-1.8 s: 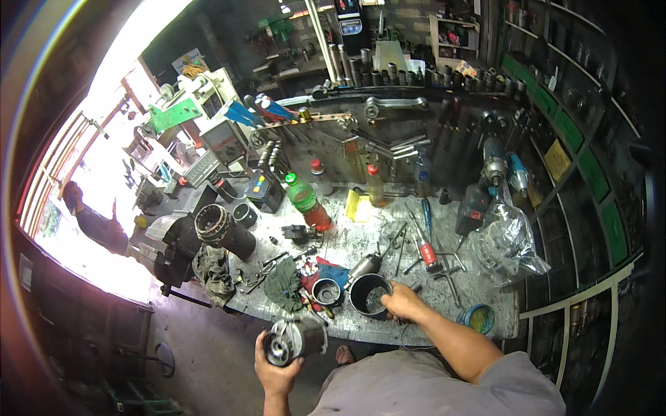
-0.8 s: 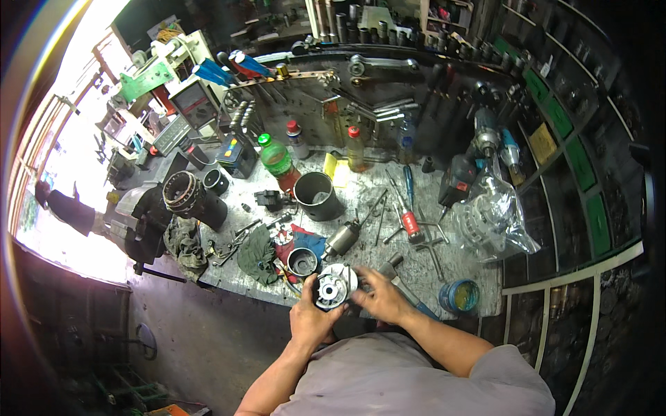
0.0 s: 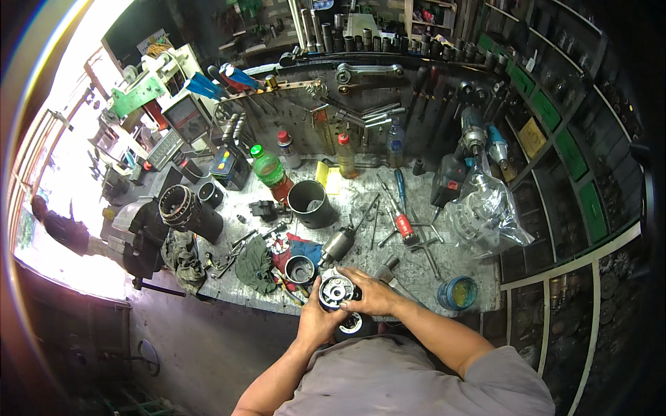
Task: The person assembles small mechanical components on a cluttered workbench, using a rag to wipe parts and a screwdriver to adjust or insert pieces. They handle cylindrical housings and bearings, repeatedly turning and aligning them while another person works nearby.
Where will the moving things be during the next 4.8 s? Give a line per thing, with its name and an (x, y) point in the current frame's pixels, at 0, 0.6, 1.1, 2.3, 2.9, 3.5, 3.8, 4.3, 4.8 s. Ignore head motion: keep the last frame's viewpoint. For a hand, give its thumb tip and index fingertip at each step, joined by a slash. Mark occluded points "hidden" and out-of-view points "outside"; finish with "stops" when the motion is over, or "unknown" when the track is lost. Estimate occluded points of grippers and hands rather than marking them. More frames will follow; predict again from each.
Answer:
left hand: (349, 307)/(317, 278) (355, 310)/(324, 271) (361, 309)/(325, 272) (363, 312)/(327, 271) (363, 311)/(335, 280) (358, 311)/(337, 285) stops
right hand: (343, 307)/(341, 267) (355, 294)/(349, 266) (363, 230)/(368, 226) (354, 273)/(351, 266) (350, 290)/(349, 282) (348, 299)/(349, 286) (353, 293)/(352, 281) (381, 273)/(375, 263) (370, 268)/(368, 268)

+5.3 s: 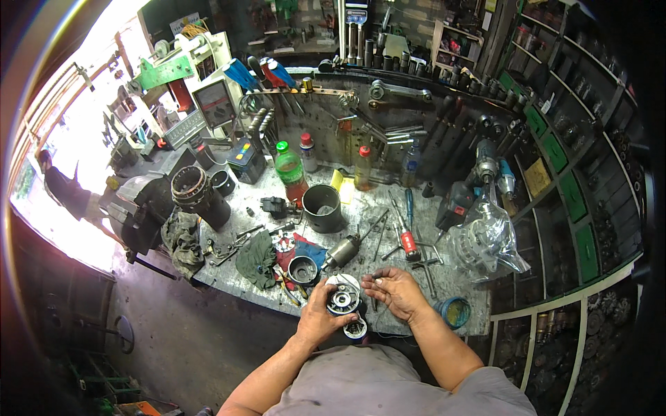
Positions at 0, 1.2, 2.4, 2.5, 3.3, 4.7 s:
silver starter motor gear housing: (342, 296) (345, 298) (337, 296) (334, 296) (200, 344) (342, 278)
black hollow cylindrical motor casing: (323, 207) (323, 207) (323, 207) (323, 207) (344, 224) hidden
left hand: (355, 317)/(334, 286) (358, 318)/(338, 288) (353, 313)/(329, 280) (351, 313)/(327, 280) (216, 356)/(186, 332) (342, 304)/(332, 267)
right hand: (377, 279)/(372, 274) (353, 290)/(351, 288) (368, 296)/(367, 274) (371, 289)/(371, 268) (362, 231)/(360, 224) (341, 302)/(349, 263)

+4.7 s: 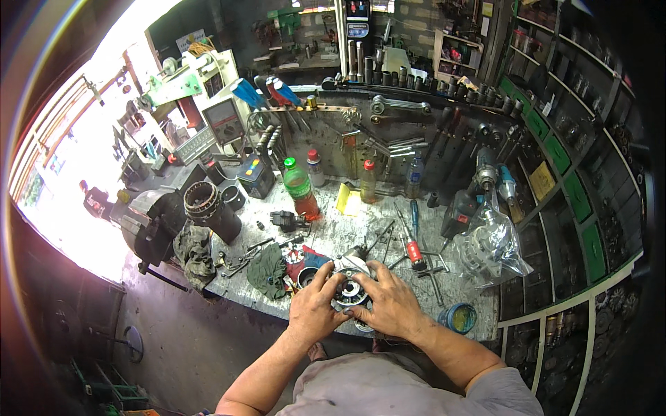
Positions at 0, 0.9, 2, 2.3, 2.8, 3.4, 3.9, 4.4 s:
left hand: (351, 312)/(342, 276) (355, 314)/(342, 279) (349, 316)/(325, 271) (307, 317)/(277, 286) (282, 335)/(256, 320) (328, 318)/(302, 268) (364, 319)/(338, 262) (371, 313)/(343, 259)
right hand: (350, 309)/(357, 272) (353, 316)/(358, 275) (394, 305)/(399, 281) (414, 269)/(415, 258) (385, 242)/(384, 231) (469, 310)/(472, 289) (472, 335)/(470, 324) (407, 324)/(387, 282)

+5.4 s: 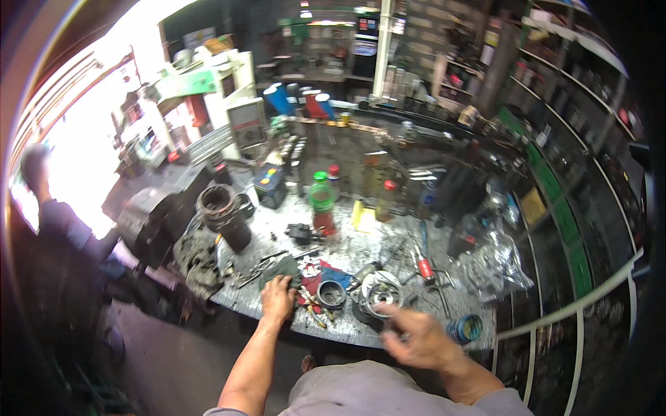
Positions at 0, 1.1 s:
left hand: (293, 291)/(287, 277) (281, 292)/(258, 270)
right hand: (385, 337)/(376, 303) (401, 248)/(399, 242)

